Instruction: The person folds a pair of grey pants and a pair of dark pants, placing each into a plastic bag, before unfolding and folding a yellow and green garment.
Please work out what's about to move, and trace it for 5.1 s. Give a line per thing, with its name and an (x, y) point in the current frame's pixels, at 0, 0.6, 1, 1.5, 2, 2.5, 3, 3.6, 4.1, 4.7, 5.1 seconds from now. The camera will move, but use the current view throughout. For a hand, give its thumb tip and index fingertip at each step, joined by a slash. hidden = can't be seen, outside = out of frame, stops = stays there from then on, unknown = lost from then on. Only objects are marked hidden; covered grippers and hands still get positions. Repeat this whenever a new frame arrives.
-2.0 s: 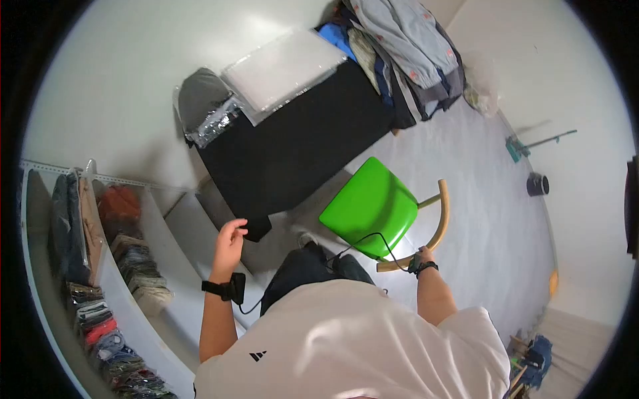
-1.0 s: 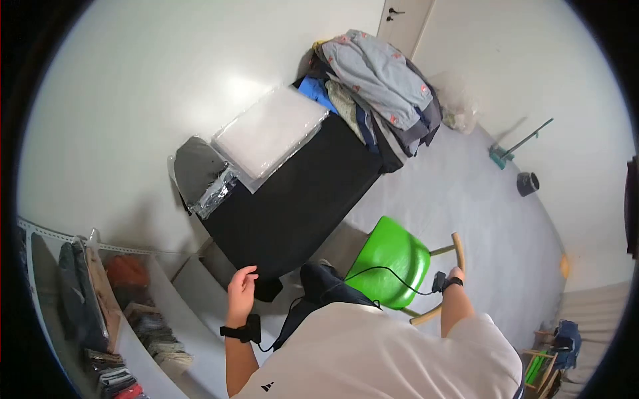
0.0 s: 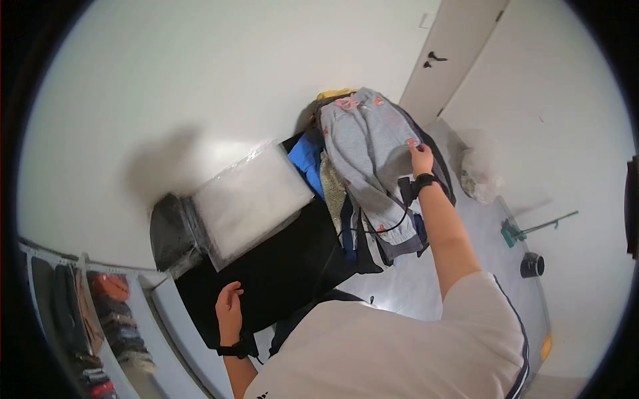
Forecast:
light grey pants with orange prints: (371, 155) (338, 180) (305, 273) (298, 292) (258, 257) (260, 260) (252, 265) (234, 268) (238, 266) stops
left hand: (233, 294)/(236, 286) (246, 265)/(230, 245) (265, 279)/(260, 274) (247, 322)/(238, 305) (209, 279)/(194, 271) (232, 308)/(222, 305) (216, 315)/(215, 310) (221, 329)/(219, 322) (219, 322)/(221, 325) (207, 311)/(212, 319) (215, 311)/(214, 315)
right hand: (409, 147)/(416, 146) (360, 198)/(352, 188) (339, 278)/(327, 270) (372, 252)/(375, 242) (292, 187)/(292, 180) (354, 258)/(358, 250) (346, 244)/(344, 240) (289, 208)/(285, 206) (288, 202)/(290, 200) (249, 191)/(256, 181) (257, 203)/(267, 189)

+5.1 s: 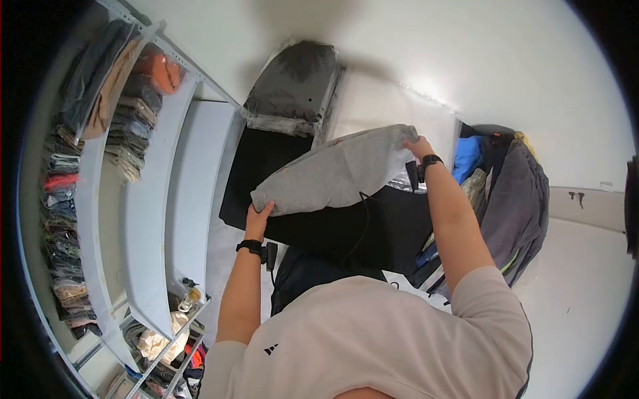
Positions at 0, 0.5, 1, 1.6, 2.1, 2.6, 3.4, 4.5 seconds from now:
light grey pants with orange prints: (334, 173) (345, 206) (348, 222) (350, 222) (360, 223) (345, 228) (340, 238) (344, 220)
left hand: (272, 202)/(261, 198) (254, 200)/(249, 189) (281, 193)/(275, 173) (281, 190)/(279, 179) (260, 217)/(266, 210) (263, 198)/(257, 198) (268, 224)/(256, 203) (272, 200)/(268, 195)
right hand: (401, 144)/(417, 140) (443, 203)/(439, 198) (417, 232)/(424, 219) (418, 228)/(424, 220) (439, 257)/(440, 250) (416, 243)/(427, 239) (410, 256)/(417, 249) (414, 242)/(414, 237)

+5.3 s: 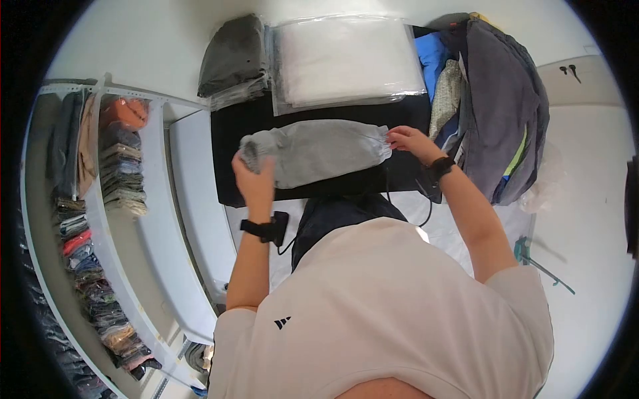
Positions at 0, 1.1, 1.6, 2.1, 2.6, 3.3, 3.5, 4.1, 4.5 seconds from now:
light grey pants with orange prints: (318, 152) (339, 149) (361, 135) (468, 141) (467, 141) (407, 146) (384, 138) (409, 114) (450, 143)
clear plastic bag: hidden hidden hidden (348, 56) (346, 91) (375, 111) stops
left hand: (269, 158)/(243, 151) (313, 161)/(297, 146) (305, 159)/(298, 155) (289, 98)/(290, 89) (334, 134)/(331, 134) (371, 139)/(372, 127) (355, 130)/(350, 114) (401, 158)/(394, 110) (358, 145)/(367, 135)
right hand: (391, 134)/(386, 135) (374, 147)/(383, 142) (396, 142)/(403, 123) (488, 171)/(503, 156) (492, 175)/(507, 157) (460, 153)/(452, 137) (428, 138)/(427, 130) (412, 140)/(423, 115) (459, 154)/(458, 144)

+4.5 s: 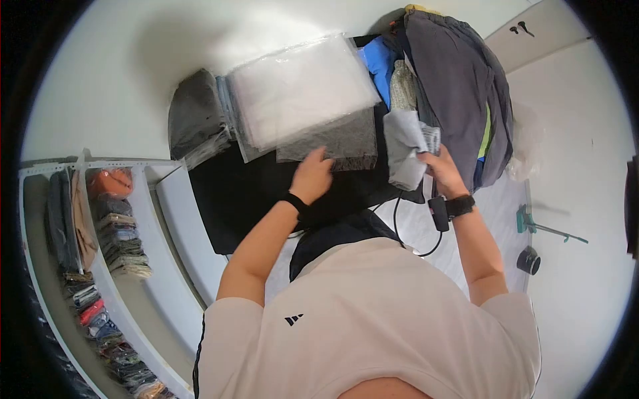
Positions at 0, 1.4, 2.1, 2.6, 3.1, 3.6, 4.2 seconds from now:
light grey pants with orange prints: (409, 147) (403, 159) (378, 156) (359, 114) (373, 101) (341, 132) (329, 142)
clear plastic bag: (329, 140) (345, 144) (372, 133) (414, 109) (422, 112) (355, 144) (345, 148)
left hand: (325, 173)/(331, 161) (332, 157)/(338, 149) (346, 147)/(362, 125) (391, 172)/(423, 153) (337, 161)/(331, 134) (322, 198)/(321, 189) (321, 202)/(320, 210)
right hand: (421, 155)/(419, 145) (419, 172)/(423, 140) (383, 163)/(391, 147) (376, 126)/(379, 116) (389, 112)/(386, 95) (343, 135)/(372, 125) (359, 131)/(373, 117)

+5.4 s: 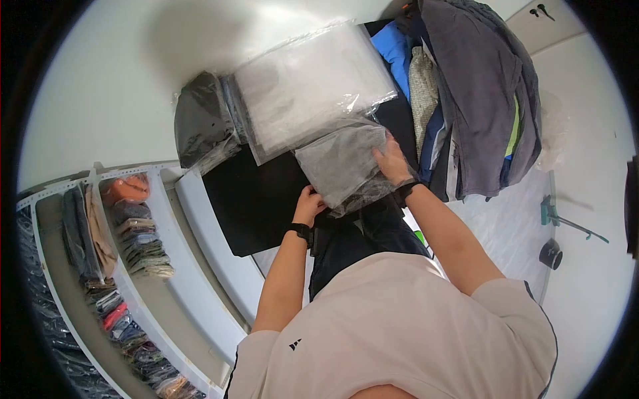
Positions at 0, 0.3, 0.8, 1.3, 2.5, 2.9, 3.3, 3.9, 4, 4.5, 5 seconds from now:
light grey pants with orange prints: (342, 162) (342, 162) (348, 163) (344, 164) (324, 174) (319, 163) (329, 138) (350, 128) (349, 127) (336, 139) (335, 141)
clear plastic bag: (352, 168) (352, 170) (358, 171) (354, 171) (329, 175) (327, 170) (340, 144) (362, 144) (361, 143) (352, 153) (352, 156)
left hand: (322, 195)/(319, 184) (337, 191)/(326, 204) (353, 217)/(346, 227) (351, 227)/(352, 236) (340, 220)/(335, 225) (367, 166)/(352, 173) (407, 186)/(395, 189) (342, 182)/(345, 188) (343, 183)/(347, 190) (354, 212)/(352, 221) (356, 221)/(353, 222)
right hand: (374, 149)/(384, 131) (378, 147)/(385, 124) (369, 184)/(373, 186) (356, 170)/(350, 172) (342, 159)/(332, 159) (338, 180)/(335, 161) (344, 142)/(348, 130) (360, 139)/(351, 139) (357, 137)/(348, 137) (350, 142)/(348, 130) (363, 123)/(355, 117)

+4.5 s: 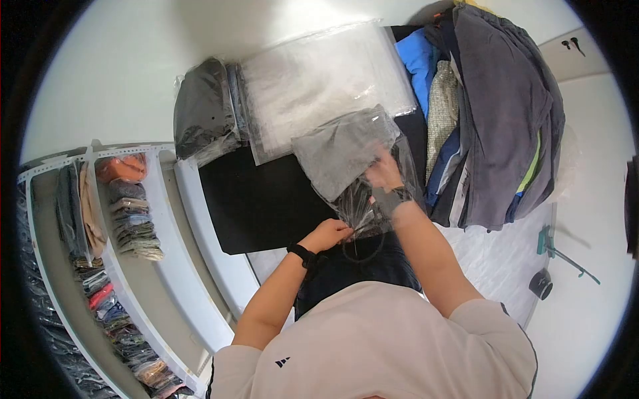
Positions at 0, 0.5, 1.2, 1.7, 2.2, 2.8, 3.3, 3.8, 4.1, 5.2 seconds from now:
light grey pants with orange prints: (342, 150) (341, 151) (337, 151) (335, 151) (329, 145) (330, 146) (327, 143) (345, 133) (347, 133) (323, 144)
clear plastic bag: (357, 168) (357, 170) (353, 170) (348, 167) (348, 162) (348, 159) (344, 156) (361, 149) (362, 157) (344, 168)
left hand: (351, 230)/(348, 238) (352, 239)/(349, 239) (297, 155)/(303, 155) (295, 156)/(297, 158) (295, 156)/(297, 159) (417, 203)/(408, 181) (408, 182)/(408, 178) (400, 198)/(400, 182) (329, 192)/(324, 191) (330, 211)/(333, 215)
right hand: (357, 155)/(358, 141) (375, 137)/(366, 128) (362, 155)/(367, 152) (349, 160)/(352, 142) (337, 145)/(344, 120) (360, 139)/(372, 131) (353, 134)/(363, 125) (381, 131)/(385, 118) (367, 152)/(369, 145) (321, 177)/(335, 184)

